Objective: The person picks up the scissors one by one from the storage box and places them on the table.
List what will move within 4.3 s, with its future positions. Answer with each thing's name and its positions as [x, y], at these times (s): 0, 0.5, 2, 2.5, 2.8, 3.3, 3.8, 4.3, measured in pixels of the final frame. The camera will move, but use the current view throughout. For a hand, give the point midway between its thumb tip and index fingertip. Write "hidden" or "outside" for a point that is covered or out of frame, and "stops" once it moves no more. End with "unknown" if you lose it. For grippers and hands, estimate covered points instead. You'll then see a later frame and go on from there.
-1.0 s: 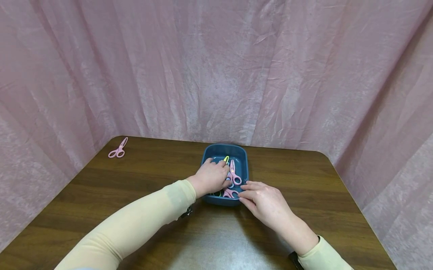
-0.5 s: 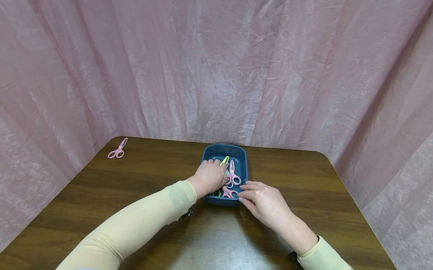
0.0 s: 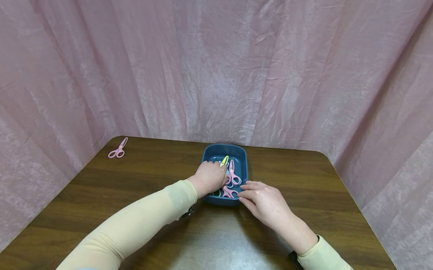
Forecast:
yellow craft scissors: [222, 164] [222, 165] [208, 157] [199, 156] [195, 158] [187, 162] [184, 165] [179, 167]
left hand: [224, 174] [225, 173] [207, 164] [199, 164] [195, 165] [186, 169] [183, 172] [179, 174]

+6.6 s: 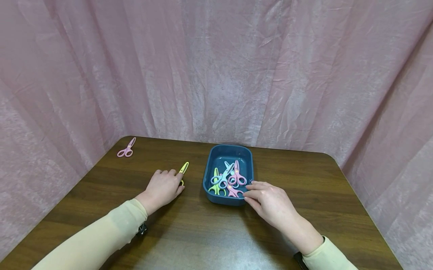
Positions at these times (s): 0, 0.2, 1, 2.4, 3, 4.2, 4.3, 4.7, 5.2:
yellow craft scissors: [181, 173] [181, 173] [180, 174] [180, 175] [180, 175] [171, 167] [170, 166] [166, 163] [162, 161]
left hand: [180, 183] [179, 183] [181, 188] [179, 190] [181, 189] [175, 179] [174, 178] [171, 175] [168, 171]

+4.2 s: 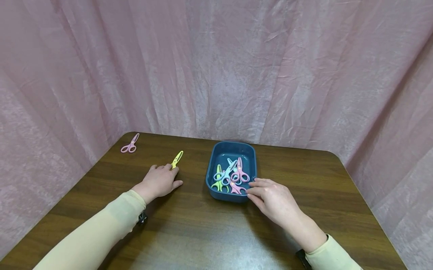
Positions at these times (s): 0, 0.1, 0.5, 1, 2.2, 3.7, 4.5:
yellow craft scissors: [174, 164] [173, 162] [169, 160] [165, 158] [155, 149] [145, 145] [144, 144]
left hand: [178, 176] [177, 175] [174, 171] [171, 168] [161, 158] [152, 151] [151, 150]

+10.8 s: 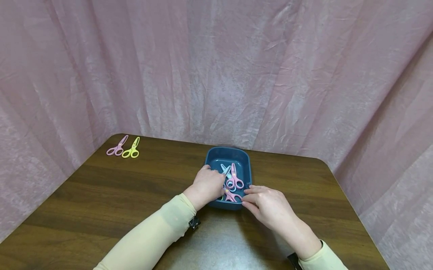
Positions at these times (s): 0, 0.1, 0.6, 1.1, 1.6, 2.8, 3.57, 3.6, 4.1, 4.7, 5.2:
light blue craft scissors: [224, 175] [224, 175] [225, 174] [224, 170] [220, 168] [203, 162] [188, 165] [188, 165] [184, 171] stops
left hand: [221, 186] [222, 186] [224, 183] [223, 180] [220, 178] [202, 172] [186, 174] [186, 174] [182, 180] stops

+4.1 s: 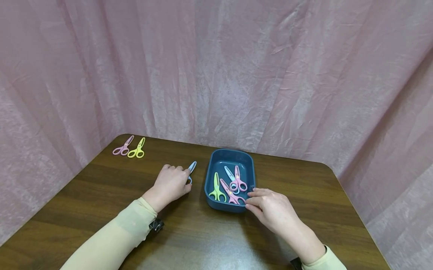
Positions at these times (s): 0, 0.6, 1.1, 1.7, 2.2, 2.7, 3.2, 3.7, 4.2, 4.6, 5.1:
light blue craft scissors: [188, 172] [187, 172] [185, 173] [184, 175] [184, 175] [184, 175] [184, 175] [179, 170] [173, 164] [169, 160] [165, 157]
left hand: [186, 181] [184, 183] [184, 183] [187, 188] [187, 191] [187, 191] [187, 190] [184, 184] [179, 178] [175, 173] [171, 168]

